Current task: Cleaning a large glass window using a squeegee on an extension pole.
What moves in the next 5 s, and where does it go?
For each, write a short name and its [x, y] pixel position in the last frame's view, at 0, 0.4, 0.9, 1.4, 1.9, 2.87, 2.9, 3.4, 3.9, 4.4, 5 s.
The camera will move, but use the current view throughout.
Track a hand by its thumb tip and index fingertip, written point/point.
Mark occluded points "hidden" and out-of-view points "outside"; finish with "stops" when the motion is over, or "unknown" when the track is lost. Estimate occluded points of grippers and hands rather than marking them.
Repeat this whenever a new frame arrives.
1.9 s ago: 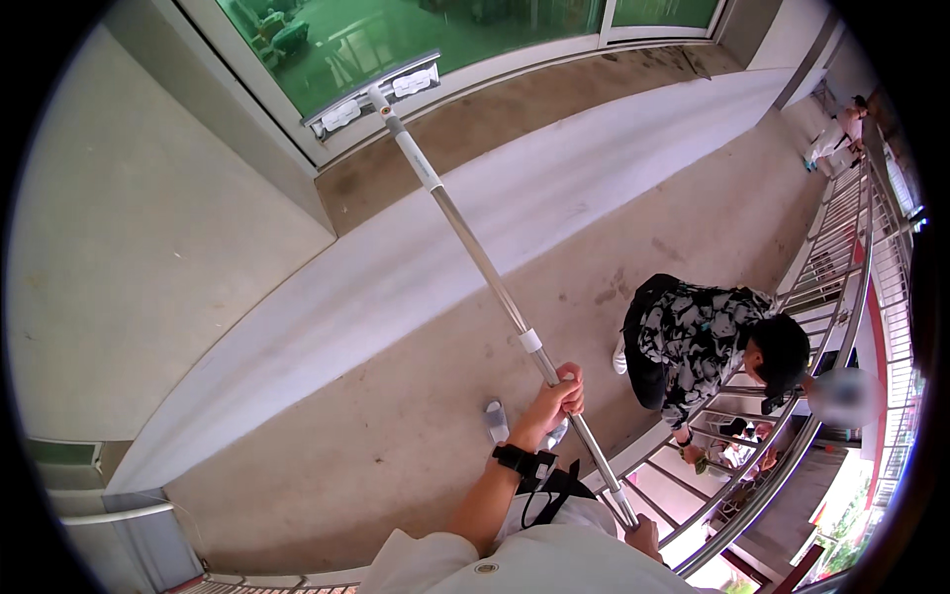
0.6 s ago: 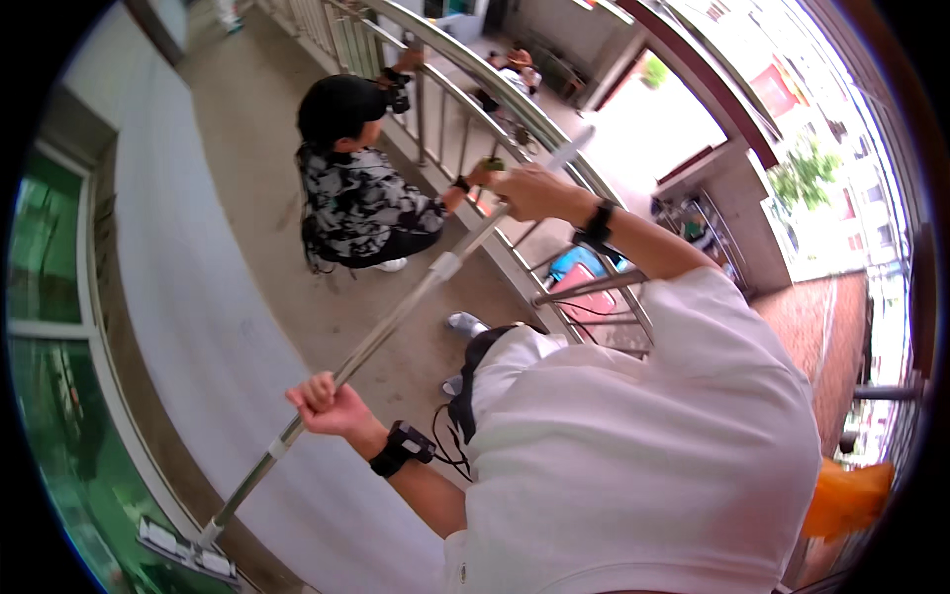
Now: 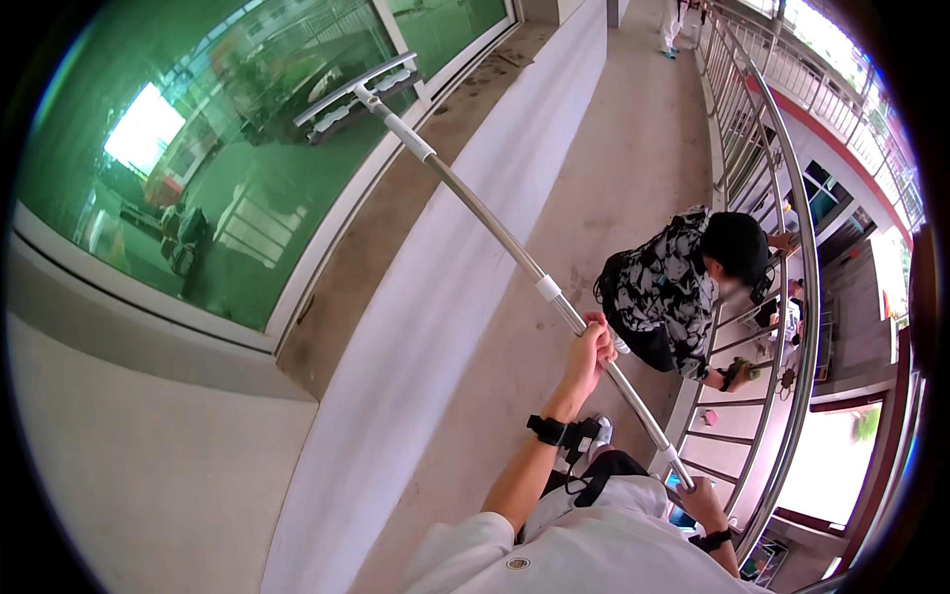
squeegee on metal extension pole: [520, 255] [488, 230] [457, 159] [422, 261] [440, 232] [371, 175] [360, 157] [400, 254] [421, 340] [396, 407] [422, 301]
left hand: [604, 319]/[602, 322] [573, 280]/[569, 287] [517, 209]/[513, 218] [472, 330]/[466, 331] [455, 238]/[453, 254] [402, 188]/[398, 197] [390, 170]/[386, 181] [436, 298]/[430, 301] [461, 390]/[455, 389] [451, 478]/[445, 476] [461, 337]/[458, 343]
right hand: [680, 486]/[686, 489] [655, 471]/[662, 473] [586, 441]/[595, 447] [539, 526]/[543, 528] [499, 491]/[508, 511] [455, 473]/[471, 497] [446, 467]/[463, 491] [497, 531]/[509, 551] [528, 565]/[535, 580] outside [535, 530]/[545, 547]

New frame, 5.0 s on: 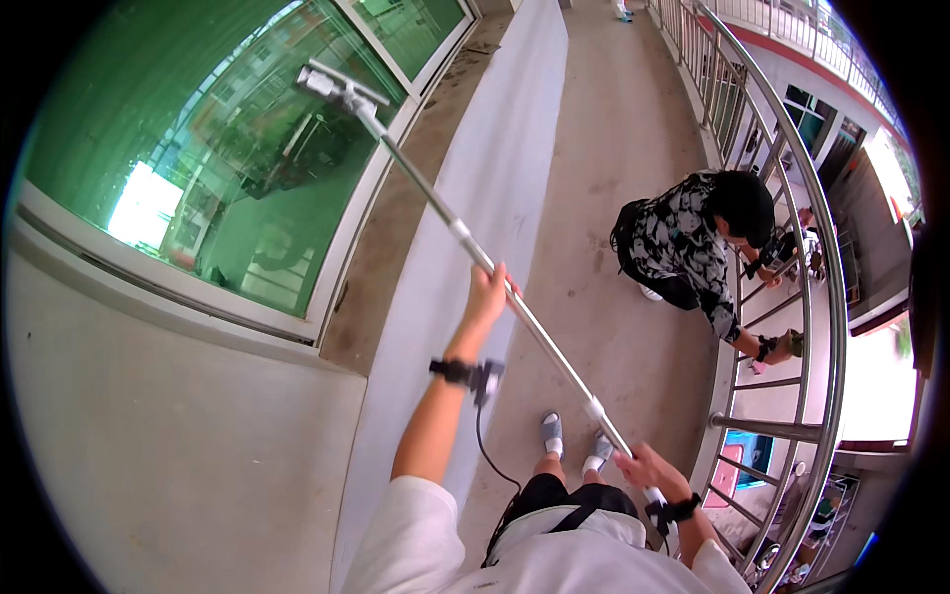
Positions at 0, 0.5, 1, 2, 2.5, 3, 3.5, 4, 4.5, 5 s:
squeegee on metal extension pole: [462, 233] [468, 298] [530, 237] [171, 105] [117, 140] [122, 153] [169, 129] [285, 208] [400, 333] [485, 370]
left hand: [504, 260]/[502, 269] [537, 339]/[535, 343] [595, 275]/[584, 280] [212, 134]/[183, 140] [153, 148]/[135, 156] [196, 112]/[182, 114] [198, 148]/[184, 157] [347, 215]/[316, 221] [497, 357]/[481, 358] [578, 396]/[568, 402]
right hand: [617, 454]/[631, 473] [655, 493]/[665, 492] [701, 467]/[709, 471] [514, 367]/[539, 383] [430, 329]/[448, 354] [444, 250]/[465, 275] [446, 279]/[485, 304] [594, 355]/[614, 371] [682, 433]/[687, 436] [723, 460]/[728, 458]

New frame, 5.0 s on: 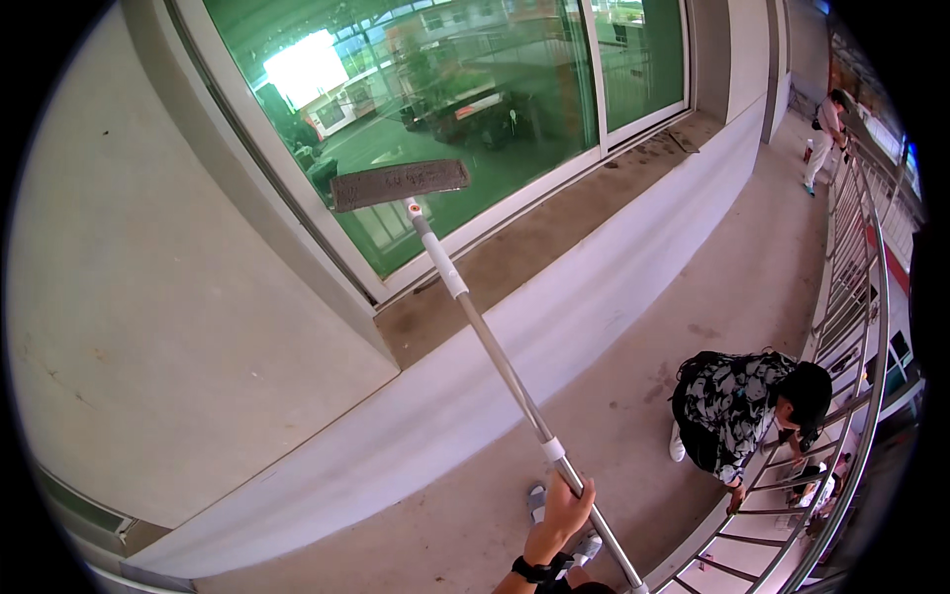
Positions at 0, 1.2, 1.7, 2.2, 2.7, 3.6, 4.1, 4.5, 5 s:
squeegee on metal extension pole: [522, 398] outside outside outside [536, 35] [600, 227] [637, 300] [636, 299] [668, 115]
left hand: [590, 477]/[579, 476] [521, 31]/[506, 17] [562, 2]/outside [540, 7]/[531, 3] [586, 63]/[575, 53] [665, 273]/[652, 264] [701, 349]/[691, 343] [704, 352]/[694, 346] [740, 164]/[727, 157]
right hand: outside [628, 301]/[627, 334] [649, 240]/[653, 269] [641, 243]/[648, 270] [684, 329]/[682, 364] [713, 510]/[715, 531] [759, 540]/[757, 558] [758, 536]/[755, 553] [782, 434]/[782, 456]

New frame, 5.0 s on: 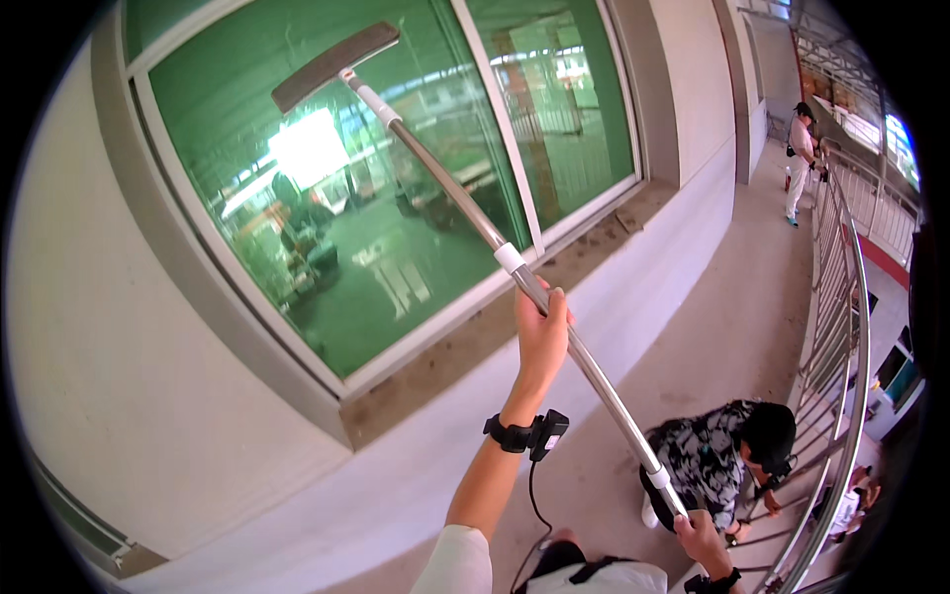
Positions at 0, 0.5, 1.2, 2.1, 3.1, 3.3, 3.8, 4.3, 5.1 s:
squeegee on metal extension pole: [503, 249] [490, 88] [517, 63] [531, 139] [568, 298] [583, 331] [592, 352] [553, 196] [579, 264]
left hand: [560, 286]/[550, 282] [530, 113]/[522, 109] [546, 84]/[537, 81] [564, 157]/[558, 158] [617, 327]/[610, 325] [633, 359]/[626, 358] [642, 378]/[636, 383] [595, 213]/[591, 217] [619, 280]/[612, 283]
right hand: [678, 514]/[683, 534] [635, 365]/[645, 375] [641, 286]/[648, 304] [652, 370]/[662, 387] [683, 508]/[693, 513] [698, 532]/[705, 536] [704, 548]/[713, 553] [675, 416]/[686, 416] [693, 467]/[702, 474]

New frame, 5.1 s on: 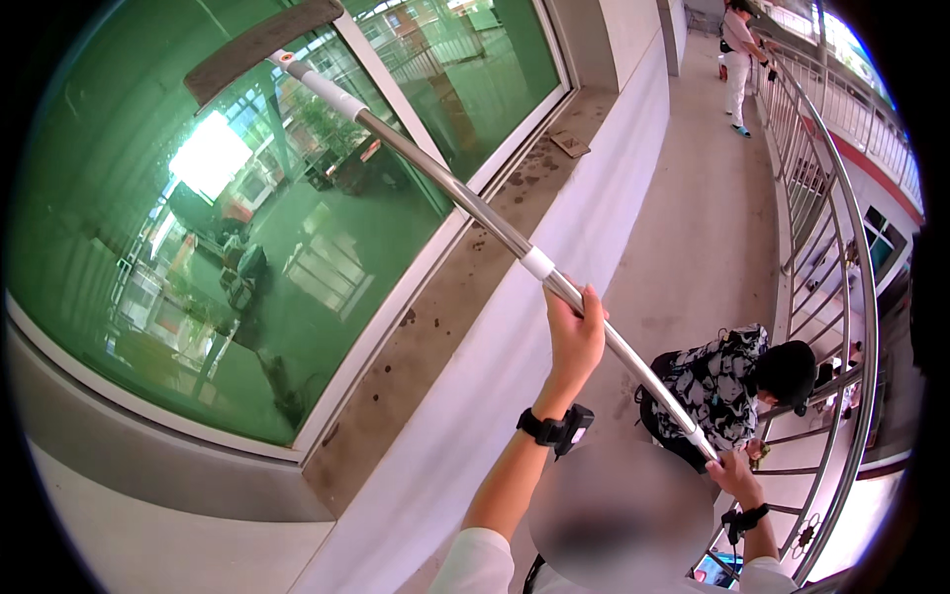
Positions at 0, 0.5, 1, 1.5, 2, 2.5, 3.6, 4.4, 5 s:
squeegee on metal extension pole: [520, 247] [541, 334] [560, 380] [515, 315] [582, 347] [575, 365] [535, 332] [619, 292] [648, 315]
left hand: [592, 283]/[581, 288] [608, 369]/[600, 368] [618, 411]/[613, 418] [597, 350]/[585, 353] [649, 379]/[641, 382] unknown
right hand: [710, 462]/[720, 465] [705, 507]/[714, 511] [702, 540]/[712, 543] [697, 484]/[706, 482] [752, 506]/[761, 507] [731, 544]/[738, 545] [701, 527]/[711, 533] [804, 501]/[812, 501] [835, 507]/[845, 506]

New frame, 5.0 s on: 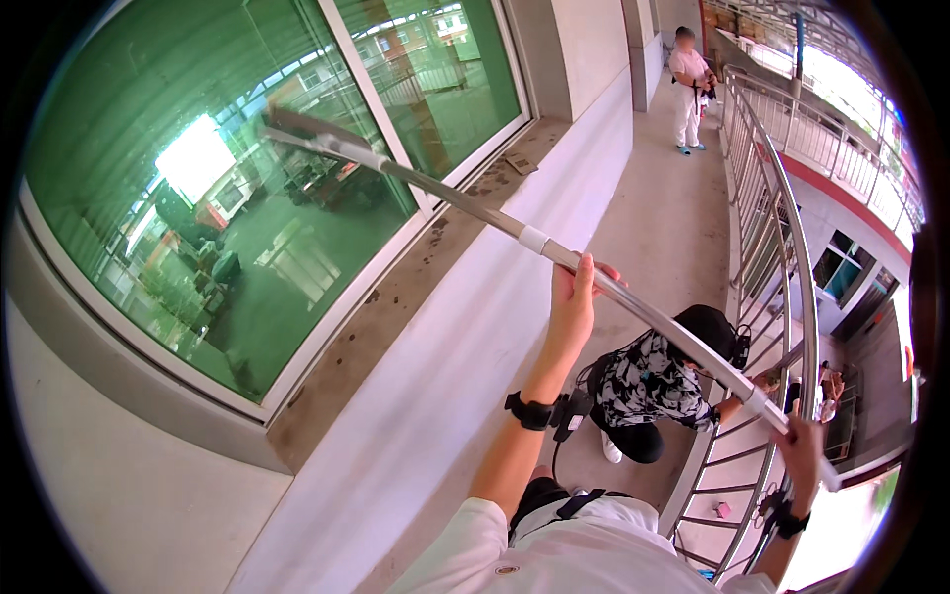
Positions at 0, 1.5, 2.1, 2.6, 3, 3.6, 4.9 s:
squeegee on metal extension pole: [531, 238] [496, 338] [458, 332] [486, 378] [459, 401] [436, 424] [395, 470]
left hand: [583, 249]/[589, 256] [549, 363]/[541, 365] [514, 362]/[507, 362] [543, 398]/[536, 400] [518, 415]/[511, 416] [485, 416]/[489, 417] [408, 472]/[409, 494]
right hand: [774, 434]/[786, 433] [675, 493]/[676, 508] [659, 477]/[665, 490] [682, 489]/[690, 501] [686, 481]/[700, 481] [711, 459]/[737, 447] [667, 543]/[674, 533]

